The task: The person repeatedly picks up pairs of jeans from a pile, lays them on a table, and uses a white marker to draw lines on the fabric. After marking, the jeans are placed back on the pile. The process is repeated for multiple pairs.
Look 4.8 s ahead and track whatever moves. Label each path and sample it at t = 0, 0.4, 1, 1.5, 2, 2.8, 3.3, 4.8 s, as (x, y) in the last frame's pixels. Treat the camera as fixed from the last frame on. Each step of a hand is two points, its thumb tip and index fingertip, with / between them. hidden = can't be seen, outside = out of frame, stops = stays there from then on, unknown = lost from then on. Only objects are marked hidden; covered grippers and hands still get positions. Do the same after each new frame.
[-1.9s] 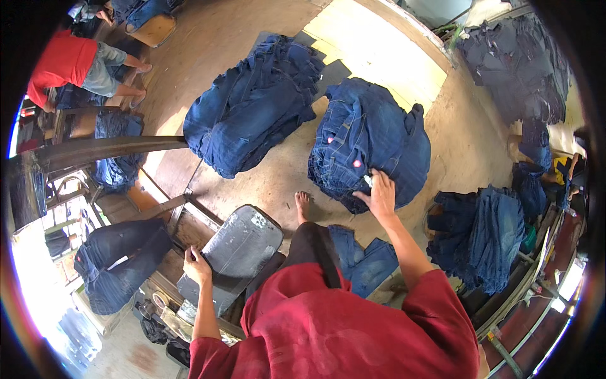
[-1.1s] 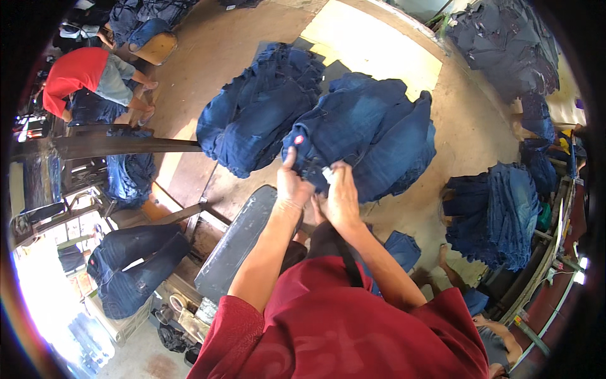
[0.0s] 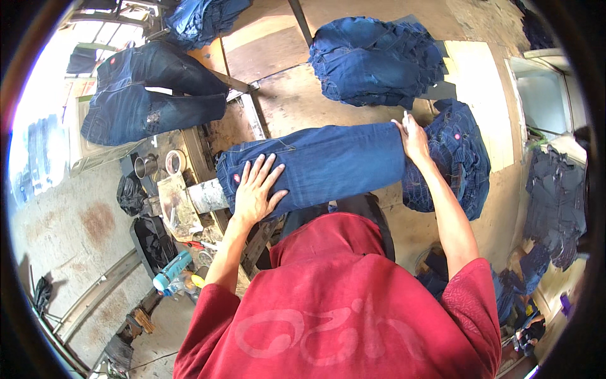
dark blue jeans: (317, 167) (324, 163) (360, 155) (373, 154) (338, 161) (330, 166) (323, 162) (322, 165)
white marker: (406, 120) (446, 140) (500, 176) (507, 162) (326, 173) (413, 175) (346, 172) (343, 156)
left hand: (287, 192)/(282, 165) (293, 188)/(292, 164) (396, 189)/(407, 153) (406, 192)/(412, 165) (406, 194)/(413, 172) (327, 167)/(312, 110) (342, 139)/(326, 135) (349, 134)/(336, 130)
right hand: (395, 122)/(404, 123) (414, 142)/(416, 156) (489, 146)/(493, 148) (479, 130)/(480, 144) (333, 166)/(325, 160) (407, 178)/(414, 168) (344, 167)/(345, 156) (342, 158)/(343, 151)

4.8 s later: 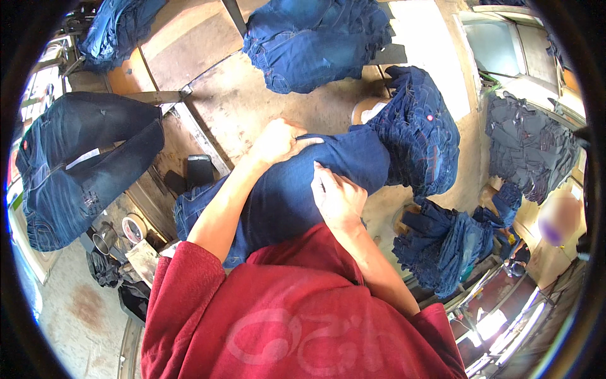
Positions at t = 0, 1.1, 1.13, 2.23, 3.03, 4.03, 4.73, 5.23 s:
white marker: (320, 177) (327, 178) (326, 178) (330, 179) (403, 173) (280, 201) (266, 202) (269, 199)
left hand: (318, 145)/(301, 141) (320, 144)/(303, 143) (320, 144)/(304, 143) (320, 143)/(300, 143) (307, 143)/(293, 139) (257, 182)/(250, 171) (259, 175)/(258, 164) (261, 173)/(256, 165)
right hand: (320, 179)/(318, 172) (325, 175)/(323, 169) (325, 176)/(323, 170) (330, 178)/(328, 175) (391, 167)/(391, 168) (286, 206)/(285, 197) (263, 199)/(262, 195) (269, 200)/(266, 195)

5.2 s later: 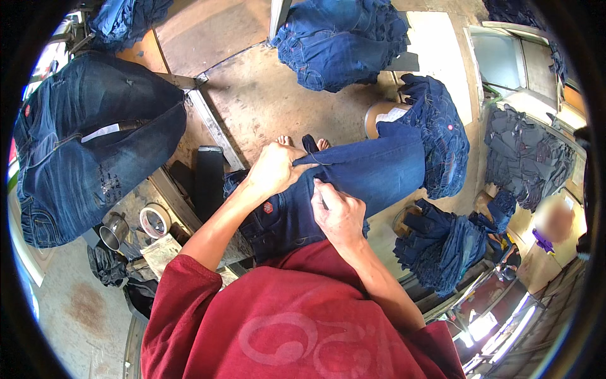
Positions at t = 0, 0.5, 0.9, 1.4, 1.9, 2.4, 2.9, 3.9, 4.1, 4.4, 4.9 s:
white marker: (321, 192) (324, 197) (326, 195) (329, 197) (332, 203) (328, 202) (329, 199) (335, 201) (332, 198) (334, 197) (381, 201)
left hand: (311, 166)/(305, 158) (311, 164)/(302, 159) (311, 163)/(305, 156) (311, 163)/(305, 157) (309, 161)/(305, 155) (309, 160)/(305, 151) (310, 160)/(304, 154) (311, 159)/(304, 154) (309, 159)/(305, 150) (309, 160)/(305, 150) (276, 208)/(231, 193)
right hand: (320, 193)/(319, 188) (324, 196)/(323, 191) (324, 193)/(324, 190) (324, 191)/(325, 188) (326, 197)/(326, 192) (324, 198)/(324, 194) (326, 201)/(326, 197) (330, 196)/(330, 194) (329, 197)/(330, 196) (331, 196)/(332, 192) (379, 204)/(376, 194)

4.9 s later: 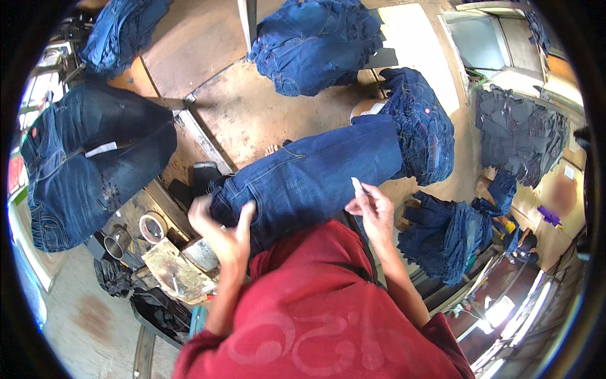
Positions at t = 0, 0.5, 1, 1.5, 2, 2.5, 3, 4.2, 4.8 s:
white marker: (359, 189) (355, 198) (344, 186) (342, 187) (339, 188) (338, 188) (337, 188) (318, 245) (315, 249)
left hand: (257, 204)/(215, 193) (268, 224)/(273, 210) (280, 238)/(284, 227) (274, 245)/(278, 228) (272, 249)/(276, 226) (273, 251)/(275, 227) (270, 248)/(273, 229) (273, 250)/(276, 223) (275, 252)/(280, 229)
right hand: (357, 190)/(354, 183) (354, 200)/(350, 190) (327, 182)/(332, 188) (329, 182)/(337, 194) (328, 184)/(336, 196) (326, 184)/(335, 193) (325, 186)/(334, 194) (325, 249)/(317, 244) (320, 252)/(311, 249)

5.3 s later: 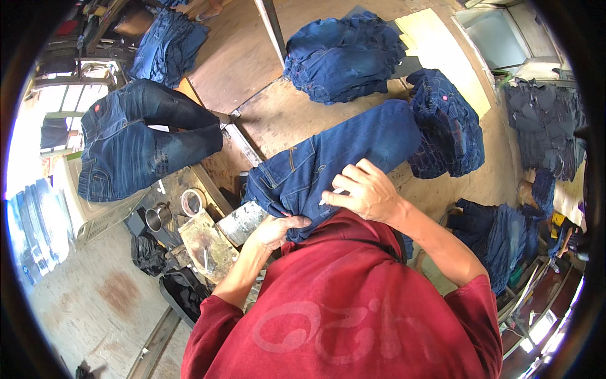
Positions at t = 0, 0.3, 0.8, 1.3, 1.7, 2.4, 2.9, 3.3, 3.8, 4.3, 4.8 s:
dark blue jeans: (331, 163) (330, 163) (330, 163) (331, 164) (333, 165) (348, 157) (352, 151) (352, 151) (362, 143) (371, 140) (377, 137)
white marker: (330, 197) (328, 196) (329, 196) (326, 193) (327, 196) (399, 127) (400, 125) (401, 126) (400, 127) (404, 130) (419, 147)
left hand: (306, 224)/(309, 200) (306, 225)/(310, 202) (308, 226)/(311, 203) (307, 226)/(309, 204) (308, 226)/(309, 202) (341, 179)/(344, 175) (305, 136)/(298, 139) (340, 170)/(318, 174) (357, 158)/(334, 158) (378, 161)/(372, 155) (377, 171)/(379, 159)
right hand: (339, 200)/(329, 195) (337, 201)/(327, 195) (335, 203)/(328, 198) (333, 201)/(326, 196) (332, 199)/(326, 194) (395, 123)/(394, 128) (396, 120)/(393, 129) (395, 119)/(392, 128) (394, 120)/(391, 127) (393, 136)/(400, 128) (414, 155)/(419, 145)

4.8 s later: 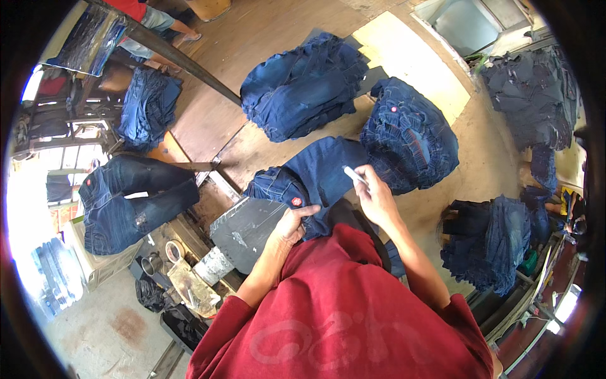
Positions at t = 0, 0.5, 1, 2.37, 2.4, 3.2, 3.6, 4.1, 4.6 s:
dark blue jeans: (312, 175) (311, 178) (311, 176) (312, 176) (313, 176) (313, 176) (316, 176) (317, 185) (341, 126)
white marker: (355, 176) (334, 209) (324, 202) (365, 181) (366, 181) (382, 166) (375, 167) (387, 146) (412, 96)
left hand: (316, 209)/(319, 196) (313, 222)/(319, 212) (310, 225)/(318, 208) (324, 206)/(326, 201) (323, 205)/(325, 201) (325, 204)/(326, 202) (325, 208)/(326, 203) (312, 229)/(307, 217) (336, 151)/(340, 144)
right hand: (350, 186)/(355, 174) (333, 215)/(334, 209) (327, 214)/(328, 206) (362, 188)/(363, 180) (363, 185)/(365, 178) (368, 162)/(371, 171) (356, 165)/(362, 171) (366, 145)/(376, 145) (388, 101)/(402, 101)

